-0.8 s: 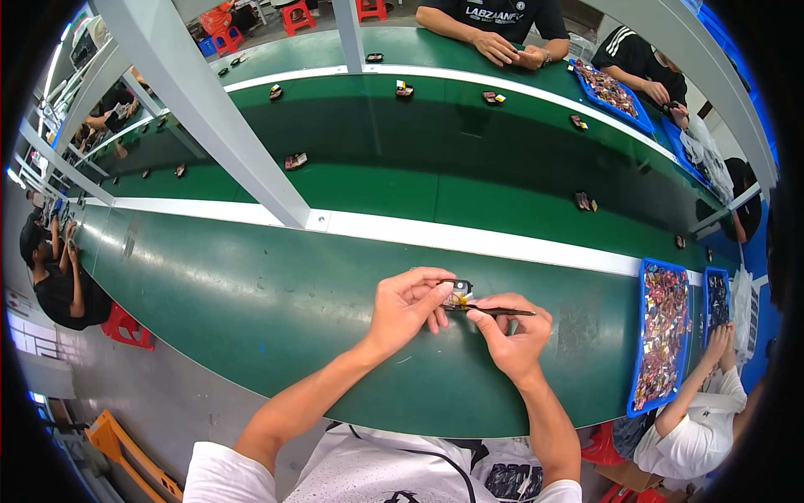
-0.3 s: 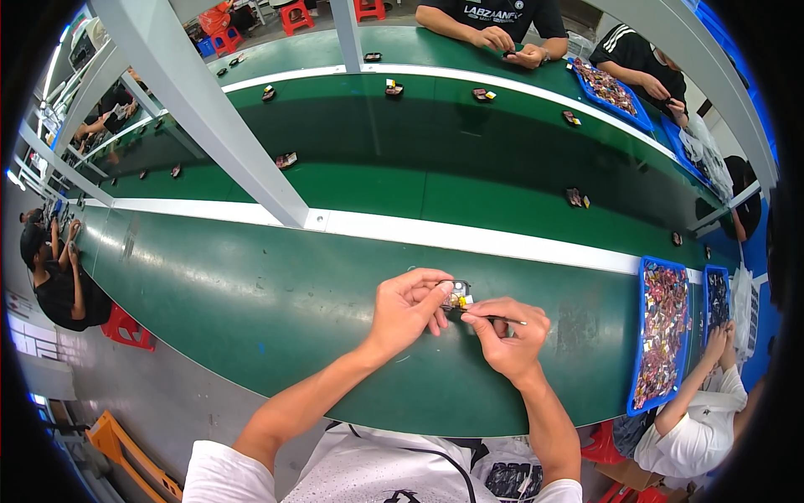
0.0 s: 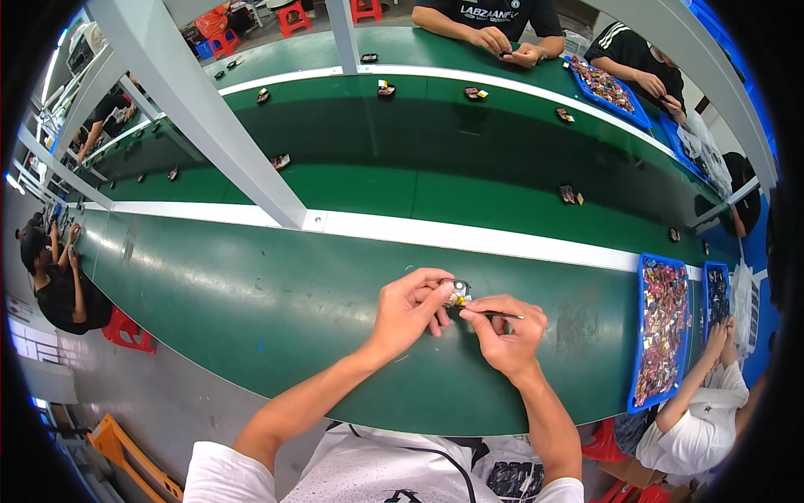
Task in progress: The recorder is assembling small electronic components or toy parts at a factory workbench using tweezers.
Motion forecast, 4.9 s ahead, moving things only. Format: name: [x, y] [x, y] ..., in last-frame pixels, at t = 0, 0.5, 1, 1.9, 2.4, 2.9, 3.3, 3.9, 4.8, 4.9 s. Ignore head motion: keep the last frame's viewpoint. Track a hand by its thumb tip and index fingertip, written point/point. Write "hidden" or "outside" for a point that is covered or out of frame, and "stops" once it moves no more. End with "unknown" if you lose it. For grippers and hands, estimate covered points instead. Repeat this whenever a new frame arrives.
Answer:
black tweezers: [495, 313] [492, 317] [489, 318] [481, 297] [478, 298] [488, 292] [500, 292] [497, 298] [507, 296] [507, 301]
small black electronic module with yellow-taped battery: [456, 294] [452, 293] [455, 297] [382, 204] [350, 165] stops
small black electronic module with yellow-taped battery: [569, 194] [569, 194] [569, 194] [569, 194] [585, 198] [543, 259] [441, 304] [444, 301] [455, 300] [455, 300]
left hand: [448, 288]/[452, 279] [449, 294]/[451, 278] [449, 290]/[451, 281] [373, 141]/[368, 136] [528, 179]/[518, 178] [465, 221]/[459, 221] [441, 282]/[435, 282] [444, 286]/[438, 285] [448, 286]/[459, 279] [447, 285]/[459, 279]
right hand: [467, 309]/[474, 306] [467, 311]/[472, 307] [466, 311]/[469, 310] [468, 293]/[478, 291] [466, 295]/[476, 294] [468, 294]/[478, 290] [475, 296]/[483, 292] [472, 301]/[480, 297] [483, 299]/[489, 294] [481, 302]/[488, 297]

